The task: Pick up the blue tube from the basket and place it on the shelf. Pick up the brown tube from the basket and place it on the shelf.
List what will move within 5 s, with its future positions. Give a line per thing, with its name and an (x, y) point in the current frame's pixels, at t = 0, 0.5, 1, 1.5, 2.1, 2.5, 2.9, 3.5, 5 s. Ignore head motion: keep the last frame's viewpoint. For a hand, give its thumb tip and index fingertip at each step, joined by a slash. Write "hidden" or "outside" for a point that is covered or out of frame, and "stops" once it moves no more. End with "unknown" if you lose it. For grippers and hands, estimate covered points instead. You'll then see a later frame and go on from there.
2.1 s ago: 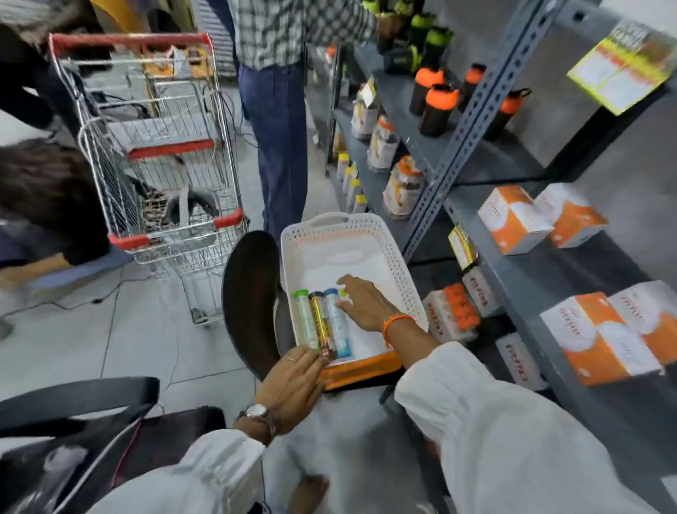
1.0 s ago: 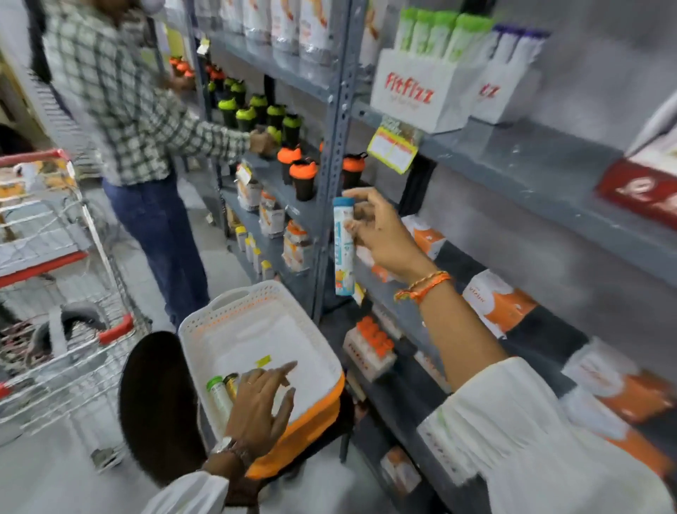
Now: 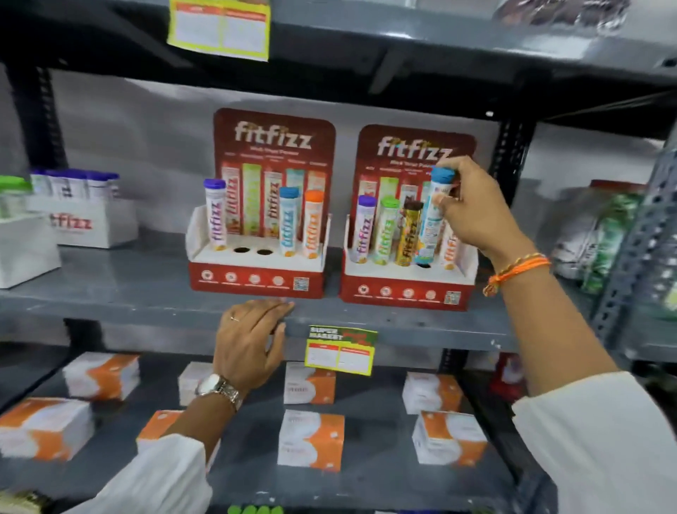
blue-capped tablet tube: (433, 216) (432, 227) (436, 230) (434, 233) (431, 235) stops
brown and gold tablet tube: outside outside outside outside outside outside outside outside (205, 203)
left hand: (280, 321)/(286, 306) (281, 319)/(283, 304) (283, 318)/(282, 303) (283, 318)/(280, 302) (284, 318)/(280, 304) (256, 317)/(259, 300) outside/(2, 503) outside (156, 317)/(158, 291)
right hand: (438, 197)/(438, 169) (442, 216)/(436, 188) (454, 205)/(433, 192) (438, 206)/(439, 177) (436, 211)/(433, 184) (388, 193)/(397, 145) (54, 351)/(24, 308) outside (202, 161)/(210, 146)

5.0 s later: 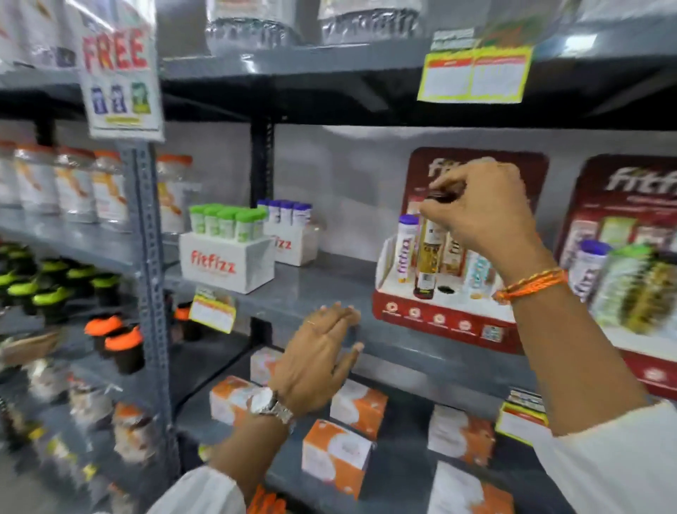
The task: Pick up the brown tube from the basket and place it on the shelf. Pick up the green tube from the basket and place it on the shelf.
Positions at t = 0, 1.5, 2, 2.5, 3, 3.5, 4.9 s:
brown and gold tablet tube: (431, 246) (458, 255) (456, 257) (428, 262) stops
green-capped tablet tube: outside outside outside outside outside outside (415, 244)
left hand: (357, 343)/(356, 317) (378, 344)/(371, 324) (378, 344)/(372, 324) outside/(259, 458) outside outside (344, 341)/(351, 320)
right hand: (424, 203)/(429, 188) (450, 231)/(446, 217) (451, 234)/(446, 216) (363, 252)/(372, 238) outside outside (417, 225)/(416, 201)

